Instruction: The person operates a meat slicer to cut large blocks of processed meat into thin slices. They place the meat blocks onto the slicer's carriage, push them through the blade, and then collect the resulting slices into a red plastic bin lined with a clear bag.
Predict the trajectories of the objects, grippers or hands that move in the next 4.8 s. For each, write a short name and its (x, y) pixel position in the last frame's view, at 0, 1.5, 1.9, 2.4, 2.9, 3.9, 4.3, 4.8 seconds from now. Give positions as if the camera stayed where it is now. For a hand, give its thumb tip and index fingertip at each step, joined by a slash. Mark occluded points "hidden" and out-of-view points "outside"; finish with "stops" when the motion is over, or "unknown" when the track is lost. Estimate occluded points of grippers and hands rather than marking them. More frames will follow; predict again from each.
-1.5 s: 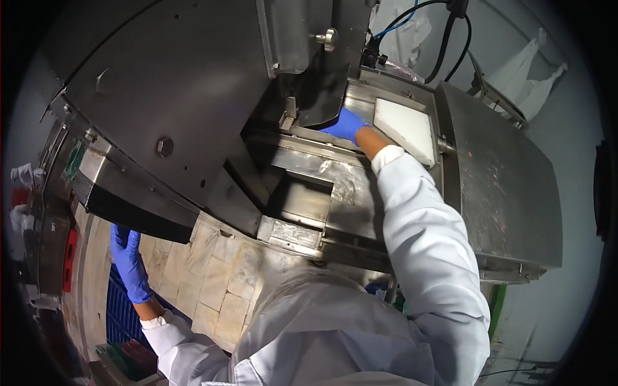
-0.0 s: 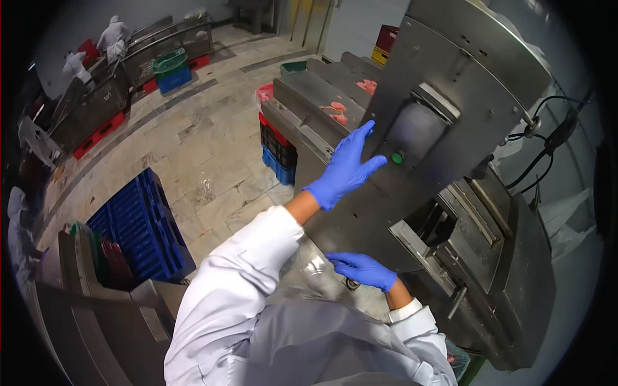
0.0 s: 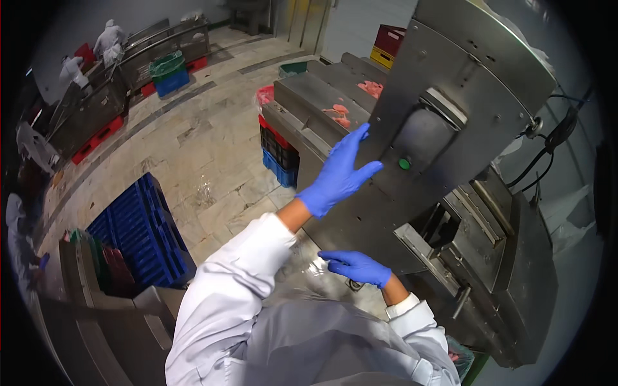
pile of pink meat slices: (371, 89) (402, 133) (371, 115) (323, 89) (300, 105) stops
left hand: (372, 165)/(358, 126) (263, 75)/(266, 75) (294, 67)/(300, 69) (292, 56)/(300, 66) (254, 68)/(256, 77) (281, 73)/(281, 75) (298, 71)/(301, 74) (308, 70)/(308, 72)
right hand: (333, 270)/(324, 254) (423, 124)/(427, 132) (377, 96)/(390, 106) (323, 55)/(334, 60) (387, 102)/(393, 115) (280, 63)/(291, 66) (269, 97)/(273, 98) (243, 90)/(248, 90)

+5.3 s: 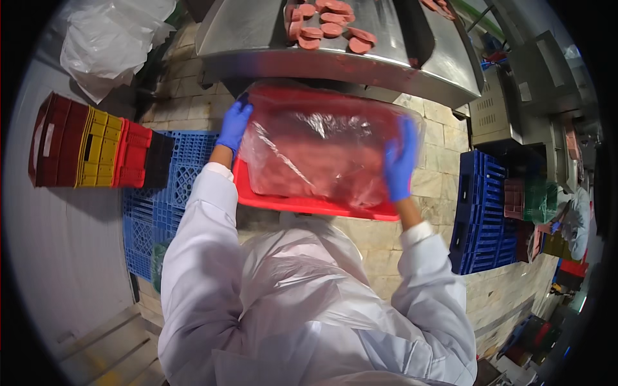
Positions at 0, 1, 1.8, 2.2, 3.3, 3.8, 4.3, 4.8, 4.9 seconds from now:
red plastic bin: (323, 152) (323, 152) (323, 152) (324, 157) (271, 191) (180, 208) (180, 199) (183, 204) (179, 206)
clear plastic liner bag: (323, 150) (332, 153) (327, 146) (322, 159) (268, 194) (174, 212) (175, 204) (181, 205) (175, 207)
pile of pink meat slices: (319, 162) (319, 162) (319, 162) (319, 162) (278, 196) (190, 211) (189, 203) (198, 203) (192, 205)
empty green bin with clear liner: (159, 265) (159, 265) (159, 265) (159, 265) (159, 265) (159, 265) (159, 265) (155, 272) (149, 273)
left hand: (249, 105)/(248, 97) (349, 154)/(358, 138) (311, 159)/(310, 143) (289, 199)/(287, 194) (226, 218)/(223, 210) (165, 241)/(167, 239) (167, 228)/(166, 226) (198, 262)/(199, 270) (189, 272)/(191, 280)
right hand: (386, 145)/(392, 125) (416, 159)/(418, 158) (350, 132)/(365, 111) (363, 215)/(362, 207) (383, 182)/(379, 178) (249, 165)/(249, 163) (230, 160)/(232, 160) (232, 181)/(234, 181) (225, 186)/(228, 185)

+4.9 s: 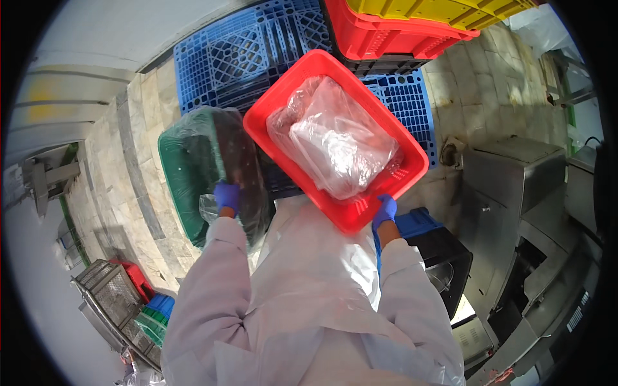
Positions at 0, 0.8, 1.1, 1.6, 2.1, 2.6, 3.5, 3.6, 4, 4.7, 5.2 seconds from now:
red plastic bin: (336, 141) (392, 261) (392, 261) (392, 261) (392, 261) (392, 261) (392, 261) (392, 261) hidden hidden hidden
clear plastic liner bag: (333, 138) hidden hidden (346, 175) (346, 175) (346, 175) hidden hidden hidden hidden hidden
empty green bin with clear liner: (210, 177) (278, 233) (411, 323) (438, 355) (446, 358) (453, 380) (453, 380) (453, 380) hidden hidden hidden
left hand: (237, 181)/(227, 185) (249, 284)/(249, 264) (351, 340)/(363, 332) (396, 337)/(399, 336) (401, 332)/(405, 331) outside/(435, 385) (469, 371)/(471, 369) (477, 364)/(479, 363) (509, 344)/(513, 340) (552, 301)/(560, 297) (554, 277)/(558, 273)
right hand: (380, 194)/(381, 192) (410, 308)/(419, 299) (412, 355)/(422, 349) (407, 358)/(408, 357) (421, 349)/(426, 349) (381, 370)/(379, 367) (398, 373)/(397, 371) (412, 368)/(411, 366) (488, 346)/(488, 343) (523, 322)/(523, 320) (530, 320)/(531, 318)

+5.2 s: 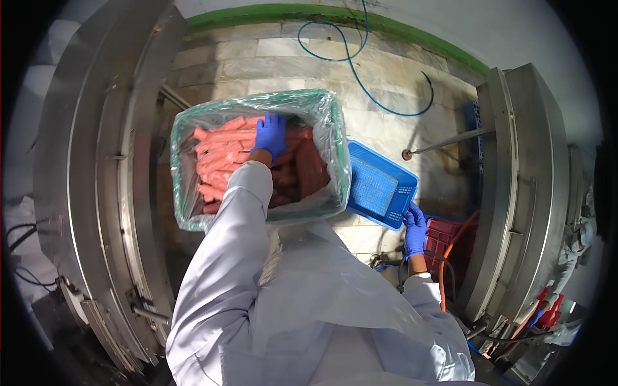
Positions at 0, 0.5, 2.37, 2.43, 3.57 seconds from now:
pink meat log piece: (280, 140) (267, 148) (51, 233) stops
pink meat log piece: hidden (277, 162) (50, 199) stops
thick pink meat log: hidden hidden hidden (281, 147) (60, 123)
left hand: (286, 140)/(282, 120) (263, 163)/(253, 160) (258, 159)/(252, 141) (284, 165)/(278, 149) (65, 133)/(51, 127)
right hand: (408, 213)/(410, 204) (345, 170)/(341, 160) (325, 115)/(329, 108) (350, 143)/(350, 136) (75, 128)/(81, 96)

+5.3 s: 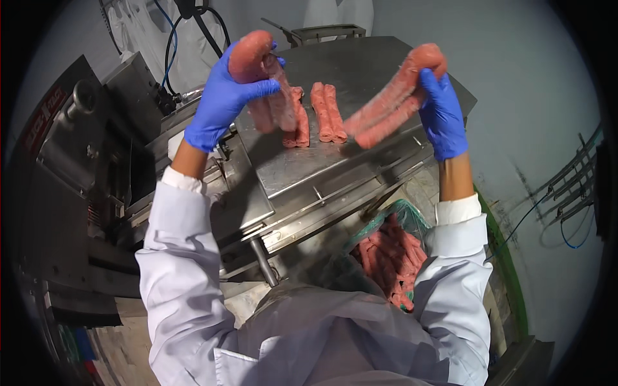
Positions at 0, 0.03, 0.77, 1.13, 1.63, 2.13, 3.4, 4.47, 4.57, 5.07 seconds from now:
thick pink meat log: (263, 82) (255, 78) (295, 121) stops
curved pink meat log: (398, 96) (388, 88) (353, 104) stops
long pink meat log bunch: hidden hidden hidden hidden (403, 258) (425, 186) (312, 109) stops
pair of pink meat logs: hidden hidden hidden hidden hidden hidden (387, 257) (354, 196) (273, 177) (148, 146)
pair of pink meat logs: hidden hidden hidden hidden hidden hidden hidden (383, 272) (389, 270) (402, 255)
left hand: (281, 95)/(279, 58) (273, 94)/(271, 60) (336, 93)/(317, 62) (408, 232)/(422, 220) (401, 252)/(404, 244) (432, 217)/(431, 203) (382, 257)/(394, 243) (353, 205)/(351, 190) (270, 187)/(271, 173) (157, 144)/(147, 136)
right hand: (412, 78)/(401, 62) (396, 75)/(394, 60) (401, 102)/(402, 88) (431, 265)/(431, 263) (408, 301)/(414, 291) (425, 233)/(422, 223) (380, 285)/(387, 276) (389, 280)/(386, 277) (400, 281)/(397, 276) (410, 260)/(411, 252)

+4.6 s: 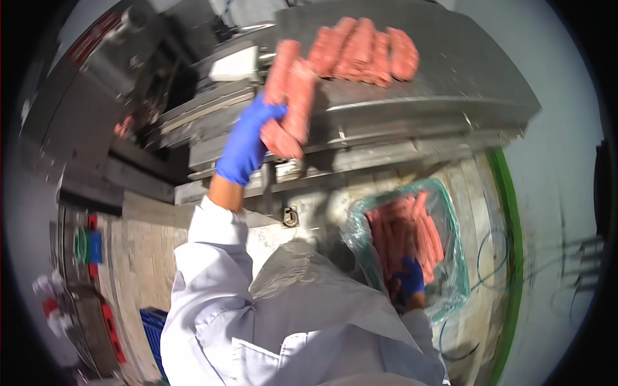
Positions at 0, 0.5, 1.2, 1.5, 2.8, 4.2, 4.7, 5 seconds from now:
pair of pink meat logs: (289, 98) (190, 64) (186, 77) (184, 76) hidden hidden hidden hidden
pair of pink meat logs: (401, 251) (415, 238) (415, 227) (413, 228) (296, 43) (295, 45) (295, 45) hidden
long pink meat log: hidden hidden hidden hidden hidden (406, 247) (445, 173) (344, 23)
left hand: (279, 105)/(291, 95) (198, 63)/(191, 56) (189, 69)/(186, 68) (186, 74)/(182, 78) (309, 38)/(298, 40) (392, 246)/(406, 241) (429, 189)/(444, 182) (350, 31)/(347, 13)
right hand: (406, 267)/(406, 260) (422, 247)/(427, 239) (422, 239)/(429, 231) (421, 237)/(427, 230) (397, 83)/(412, 68) (412, 271)/(428, 269) (431, 220)/(447, 194) (422, 198)/(440, 166)

